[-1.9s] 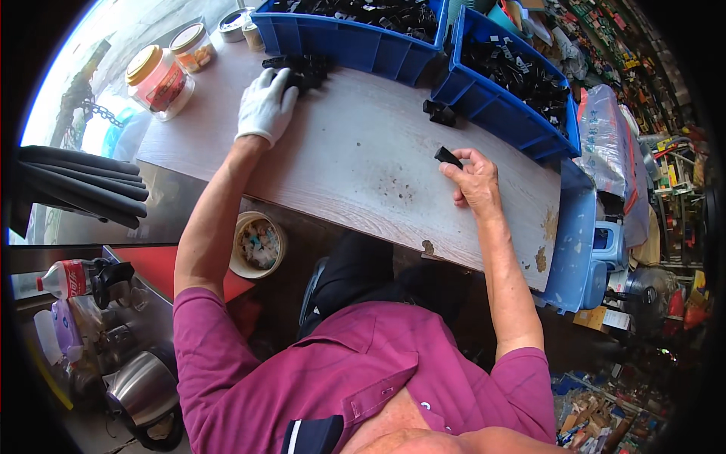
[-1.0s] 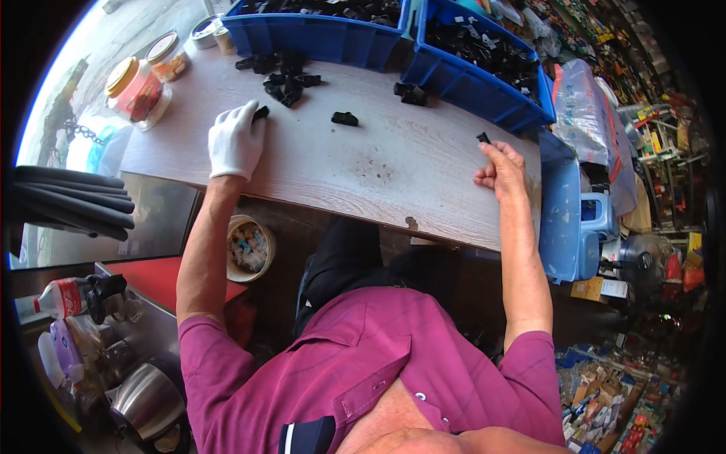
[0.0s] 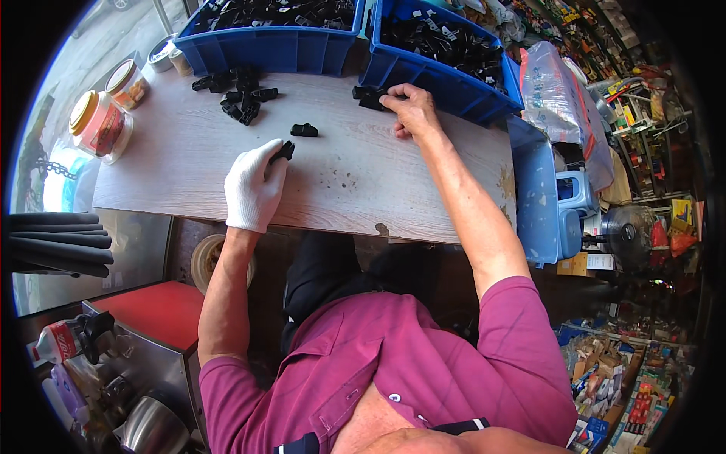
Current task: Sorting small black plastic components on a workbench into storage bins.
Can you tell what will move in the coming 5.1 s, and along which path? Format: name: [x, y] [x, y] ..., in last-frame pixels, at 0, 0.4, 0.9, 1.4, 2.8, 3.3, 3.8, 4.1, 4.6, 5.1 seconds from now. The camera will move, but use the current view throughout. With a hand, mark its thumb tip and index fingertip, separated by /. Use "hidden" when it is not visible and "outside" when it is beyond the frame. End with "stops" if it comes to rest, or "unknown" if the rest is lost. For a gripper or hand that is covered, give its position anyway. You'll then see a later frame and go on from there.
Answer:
small black plastic insert: [284, 151] [317, 154] [378, 141] [382, 143] hidden hidden hidden hidden hidden hidden
small black plastic insert: [304, 131] [304, 131] [304, 131] [304, 131] [318, 132] [343, 132] [376, 136] [364, 135] hidden hidden
black plastic clip housing: [380, 98] [372, 140] [386, 138] [390, 141] hidden hidden hidden hidden hidden hidden
black plastic clip housing: hidden [373, 105] [373, 105] [373, 105] [370, 101] [369, 130] [384, 134] [373, 137] hidden hidden
small black plastic insert: hidden hidden hidden hidden hidden hidden hidden hidden [289, 120] [320, 132]
left hand: [281, 161]/[279, 142] [312, 165]/[315, 146] [366, 139]/[384, 127] [364, 156]/[381, 140] [310, 139]/[314, 128] [334, 140]/[341, 123] [359, 141]/[372, 132] [347, 135]/[357, 118] [289, 136]/[290, 122] [310, 140]/[314, 131]
right hand: [383, 99]/[387, 93] [377, 149]/[384, 139] [385, 148]/[381, 134] [384, 153]/[377, 139] [374, 111]/[384, 107] [372, 141]/[381, 127] [378, 143]/[374, 131] [374, 147]/[375, 135] [474, 129]/[477, 131] [388, 111]/[397, 96]

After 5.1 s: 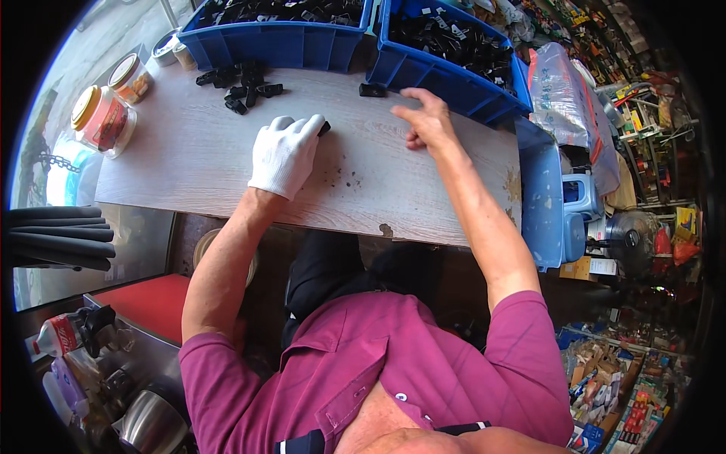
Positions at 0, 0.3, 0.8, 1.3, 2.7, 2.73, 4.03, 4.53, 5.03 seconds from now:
black plastic clip housing: [372, 90] [360, 91] [358, 84] [364, 139] [368, 150] [368, 150] hidden hidden hidden
small black plastic insert: [323, 128] [323, 129] [323, 127] [356, 128] [359, 149] [360, 149] hidden hidden hidden
left hand: [314, 137]/[317, 128] [317, 137]/[317, 127] [319, 137]/[318, 125] [339, 152]/[350, 132] [344, 153]/[363, 139] [345, 154]/[363, 140] [324, 145]/[330, 133] [310, 144]/[315, 130] [346, 115]/[359, 96]
right hand: [393, 109]/[403, 93] [367, 104]/[375, 89] [351, 95]/[370, 87] [368, 134]/[371, 144] [368, 155]/[366, 141] [368, 155]/[366, 141] [519, 177]/[518, 176] [479, 149]/[478, 152] [501, 125]/[496, 126]

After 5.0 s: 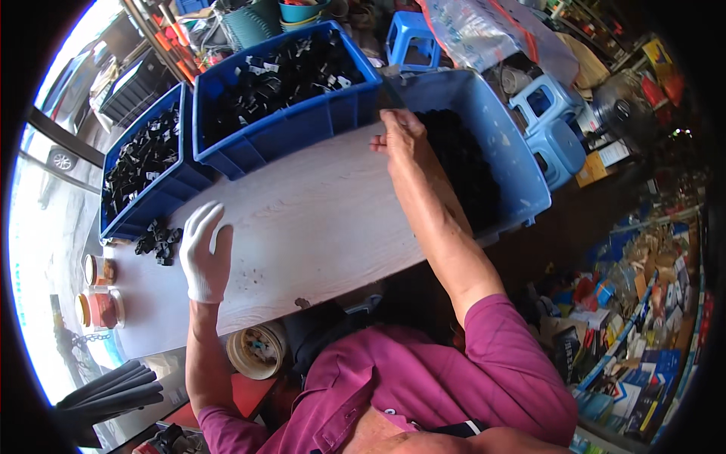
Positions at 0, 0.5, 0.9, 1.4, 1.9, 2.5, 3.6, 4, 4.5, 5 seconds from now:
handful of black plastic clips: hidden hidden hidden hidden hidden hidden hidden hidden [261, 49] [295, 158]
left hand: [225, 227]/[221, 207] [318, 55]/[297, 26] [326, 59]/[313, 35] [299, 74]/[292, 61] [319, 87]/[306, 60] [315, 80]/[310, 66] [303, 83]/[301, 75] [297, 81]/[294, 73] [286, 48]/[280, 47] [304, 152]/[300, 135]
right hand: [385, 109]/[385, 112] [384, 107]/[385, 109] [383, 109]/[383, 109] [383, 107]/[386, 108] [392, 104]/[393, 105] [405, 101]/[409, 102] [404, 100]/[407, 104] [398, 100]/[402, 102] [392, 105]/[394, 109] [385, 104]/[388, 106]

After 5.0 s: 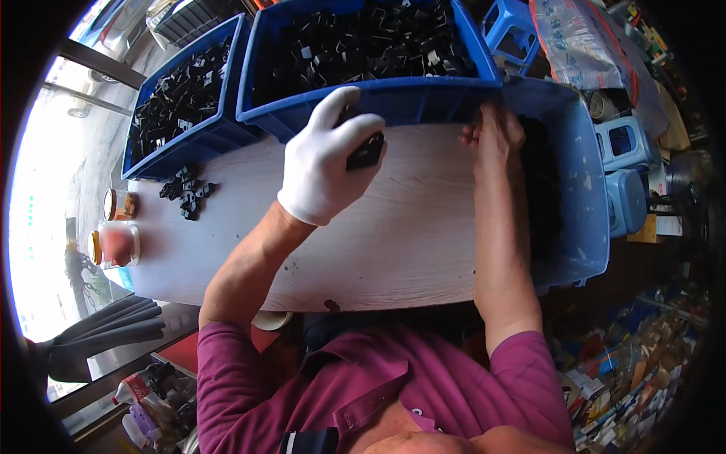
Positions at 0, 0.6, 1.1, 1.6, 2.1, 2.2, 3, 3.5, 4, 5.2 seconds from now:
handful of black plastic clips: [364, 148] [359, 156] [352, 156] [358, 155] [359, 156] [359, 155] [357, 157] [386, 149] [387, 157] [370, 159]
left hand: [377, 141]/[377, 119] [324, 146]/[326, 133] [316, 180]/[316, 160] [333, 150]/[328, 134] [333, 149]/[331, 138] [334, 151]/[330, 139] [330, 148]/[332, 127] [374, 153]/[382, 135] [378, 156]/[386, 139] [324, 248]/[315, 201]
right hand: [480, 101]/[481, 103] [479, 99]/[481, 99] [479, 99]/[480, 99] [480, 98]/[480, 98] [481, 99]/[480, 99] [481, 99]/[481, 99] [487, 103]/[485, 106] [396, 156]/[390, 137] [391, 158]/[389, 149] [395, 138]/[392, 135]

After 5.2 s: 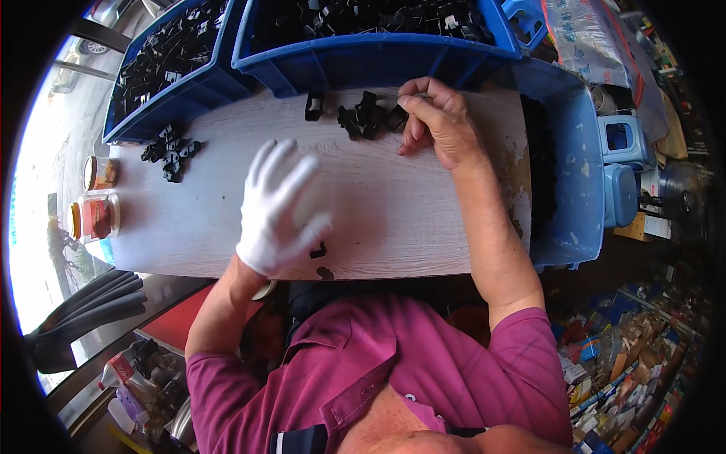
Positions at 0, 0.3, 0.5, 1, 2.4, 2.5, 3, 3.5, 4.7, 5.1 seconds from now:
handful of black plastic clips: hidden hidden hidden hidden outside outside outside [360, 98] [343, 112] hidden
left hand: [318, 211]/[312, 158] [354, 161]/[350, 116] [357, 119]/[355, 86] [347, 37]/outside [358, 6]/outside outside outside [360, 119]/[377, 91] [308, 157]/[312, 132] [366, 152]/[357, 117]
right hand: [403, 98]/[399, 96] [405, 98]/[403, 96] [404, 96]/[404, 97] [406, 95]/[405, 95] [424, 86]/[417, 87] [424, 87]/[417, 86] [412, 92]/[408, 91] [409, 92]/[406, 92] [390, 113]/[391, 91] [391, 106]/[394, 91]

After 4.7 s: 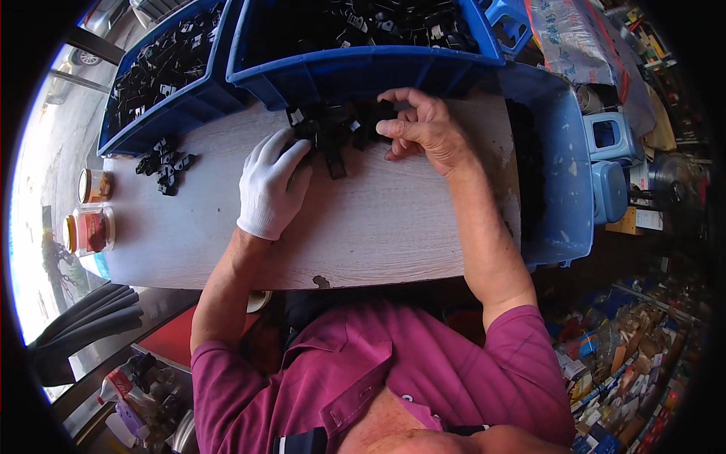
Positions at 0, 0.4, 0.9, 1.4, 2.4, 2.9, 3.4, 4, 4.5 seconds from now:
handful of black plastic clips: hidden hidden hidden hidden [366, 34] [368, 24] outside [351, 121] [358, 113]
left hand: [302, 167]/[305, 143] [359, 161]/[350, 127] [358, 133]/[358, 121] [339, 41]/[342, 5] [352, 47]/[370, 24] [353, 34]/[368, 22] [346, 3]/outside [348, 125]/[359, 102] [355, 114]/[353, 105]
right hand: [381, 123]/[381, 101] [382, 115]/[384, 101] [387, 108]/[389, 100] [387, 105]/[388, 98] [395, 105]/[393, 100] [397, 104]/[394, 98] [391, 105]/[388, 98] stops

